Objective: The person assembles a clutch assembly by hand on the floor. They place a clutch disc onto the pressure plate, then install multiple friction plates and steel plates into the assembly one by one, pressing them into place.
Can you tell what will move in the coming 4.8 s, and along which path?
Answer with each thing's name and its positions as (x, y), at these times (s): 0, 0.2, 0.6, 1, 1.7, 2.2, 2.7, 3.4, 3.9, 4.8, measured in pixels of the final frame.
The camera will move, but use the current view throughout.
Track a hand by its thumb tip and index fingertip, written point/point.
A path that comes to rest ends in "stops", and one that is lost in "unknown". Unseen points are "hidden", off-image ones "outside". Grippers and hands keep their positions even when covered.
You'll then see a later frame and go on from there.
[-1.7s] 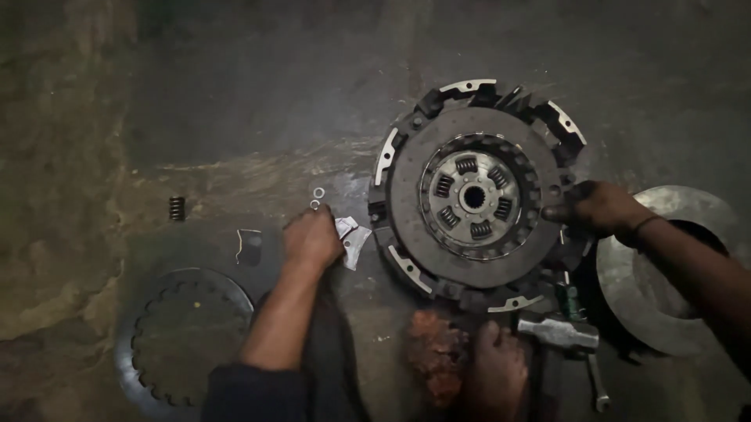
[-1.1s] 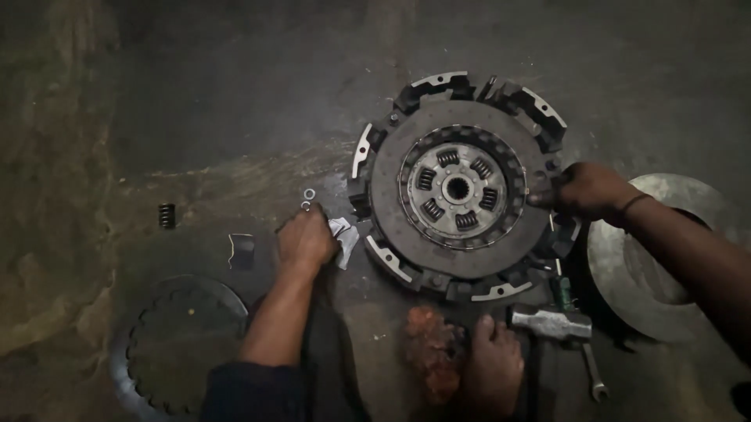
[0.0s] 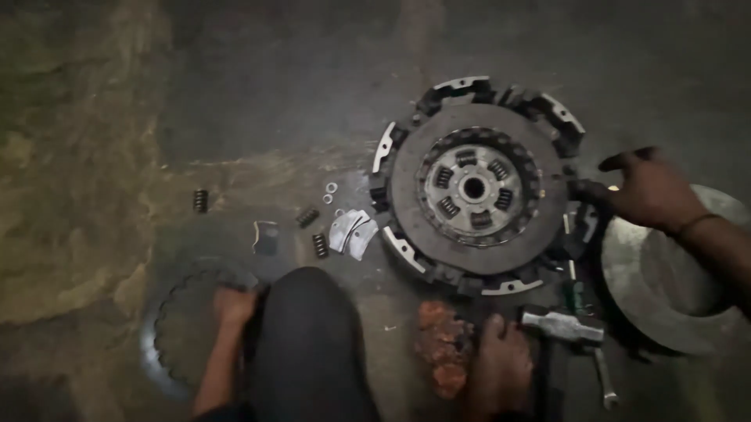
toothed steel ring plate: (209, 328) (207, 325) (133, 201) (495, 190) (486, 192) stops
left hand: (265, 277)/(247, 274) (243, 285)/(257, 289) (214, 238)/(194, 249) (443, 280)/(451, 271) (444, 282)/(448, 248) (417, 257)/(425, 222) (415, 163)/(396, 139) (423, 137)/(421, 126) (423, 133)/(426, 121) (435, 140)/(434, 120)
right hand: (578, 196)/(609, 168) (580, 195)/(610, 164) (599, 132)/(606, 109) (581, 103)/(561, 126) (549, 158)/(559, 157) (557, 198)/(573, 188) (529, 255)/(508, 231) (525, 279)/(513, 244) (522, 274)/(509, 257) (488, 269)/(484, 248)

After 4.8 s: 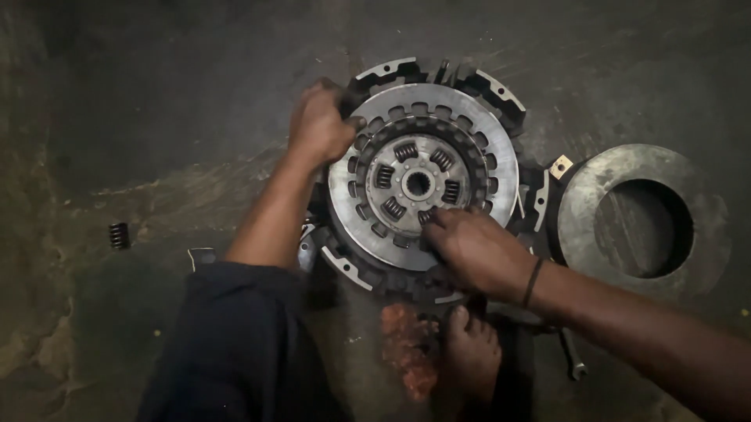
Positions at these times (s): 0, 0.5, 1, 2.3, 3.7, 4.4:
left hand: (362, 122)/(358, 99) (364, 121)/(356, 98) (363, 124)/(353, 101) (364, 121)/(351, 105) (294, 234)/(281, 219) (296, 236)/(288, 231)
right hand: (437, 263)/(431, 240) (428, 276)/(426, 243) (483, 202)/(489, 180) (514, 174)/(531, 170) (494, 187)/(507, 158) (496, 191)/(510, 150)

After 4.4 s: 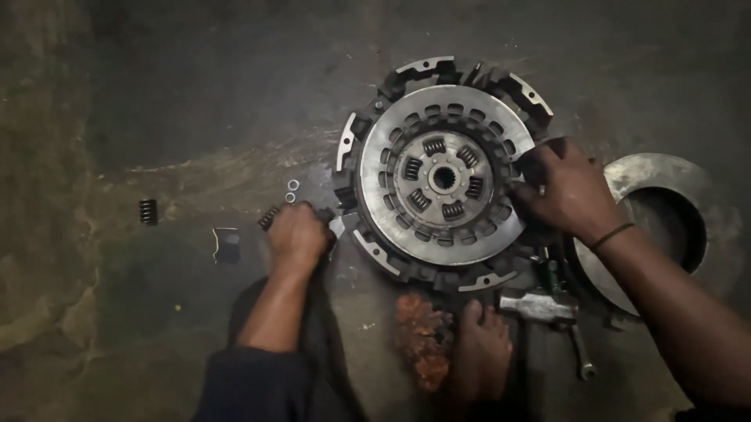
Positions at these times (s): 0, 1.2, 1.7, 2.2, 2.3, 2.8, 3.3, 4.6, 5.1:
bunch of flat silver levers: (336, 226) (324, 207) (334, 217) (342, 224) (343, 223) (341, 226) (340, 225) hidden (292, 278)
left hand: (318, 223)/(310, 218) (335, 196)/(327, 193) (332, 217)/(325, 213) (339, 237)/(323, 216) (338, 239)/(324, 220) (342, 242)/(324, 225) (337, 232)/(324, 219) (311, 261)/(344, 241) (245, 245)/(288, 242)
right hand: (518, 191)/(535, 153) (465, 209)/(481, 169) (432, 208)/(432, 163) (453, 185)/(455, 142) (439, 190)/(447, 149) (427, 210)/(436, 178) (442, 204)/(449, 194) (334, 288)/(322, 254) (383, 231)/(375, 189)

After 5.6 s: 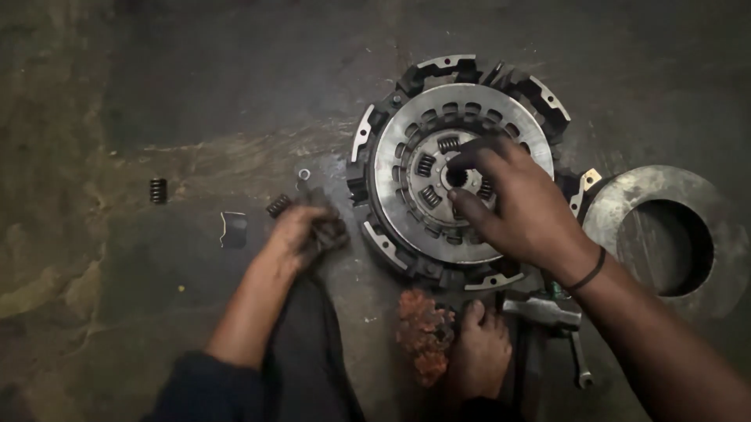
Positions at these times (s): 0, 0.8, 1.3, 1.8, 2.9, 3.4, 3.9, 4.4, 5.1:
small steel washer: (321, 213) (321, 213) (321, 213) hidden hidden (350, 186) (344, 192) hidden hidden
left hand: (328, 213)/(333, 215) (331, 212)/(316, 204) (297, 201)/(272, 182) (313, 210)/(315, 202) (297, 167)/(288, 148) (314, 187)/(304, 170) (308, 178)/(305, 168) stops
right hand: (456, 198)/(459, 163) (453, 216)/(453, 177) (451, 225)/(450, 186) (428, 223)/(428, 190) (433, 164)/(430, 158) (360, 177)/(354, 169) (348, 184)/(346, 176) (351, 198)/(345, 186) (351, 205)/(347, 177)

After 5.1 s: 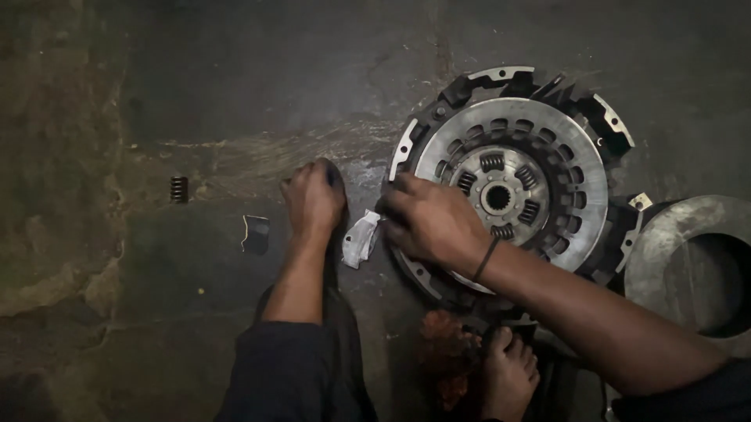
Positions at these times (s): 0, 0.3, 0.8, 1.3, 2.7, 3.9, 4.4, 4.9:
small steel washer: hidden hidden hidden (388, 181) hidden (584, 297) hidden hidden
left hand: (334, 181)/(327, 171) (334, 183)/(329, 170) (336, 176)/(328, 163) (380, 185)/(376, 175) (333, 166)/(322, 156) (486, 247)/(480, 235) stops
right hand: (388, 227)/(385, 196) (388, 224)/(382, 204) (392, 203)/(386, 192) (395, 182)/(390, 168) (571, 88)/(568, 80) (602, 305)/(593, 289) (597, 309)/(600, 298) (645, 245)/(658, 234)

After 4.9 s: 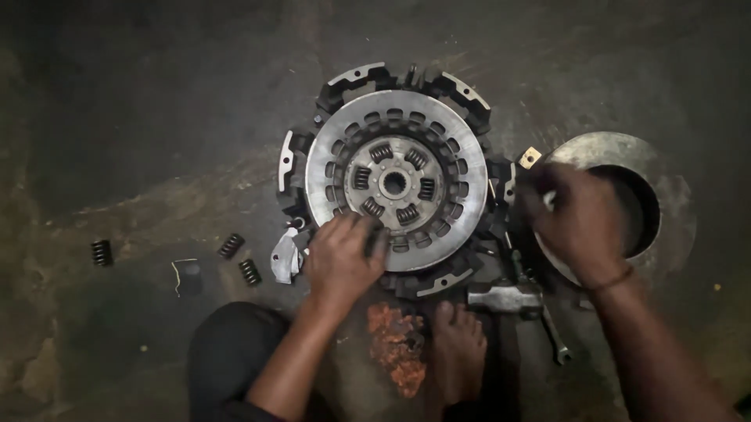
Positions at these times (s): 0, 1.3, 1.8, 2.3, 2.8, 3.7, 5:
dark coil spring: (231, 246) (231, 246) (231, 246) (231, 246) (231, 246) hidden (507, 248)
left hand: (384, 232)/(372, 221) (367, 226)/(358, 218) (368, 225)/(357, 216) (371, 224)/(361, 217) (330, 218)/(321, 214) (144, 223)/(118, 217) (293, 218)/(286, 199)
right hand: (515, 191)/(525, 179) (409, 62)/(412, 62) (513, 201)/(515, 191) (490, 261)/(489, 251) (493, 262)/(492, 244) (354, 269)/(343, 252) (519, 257)/(518, 233)

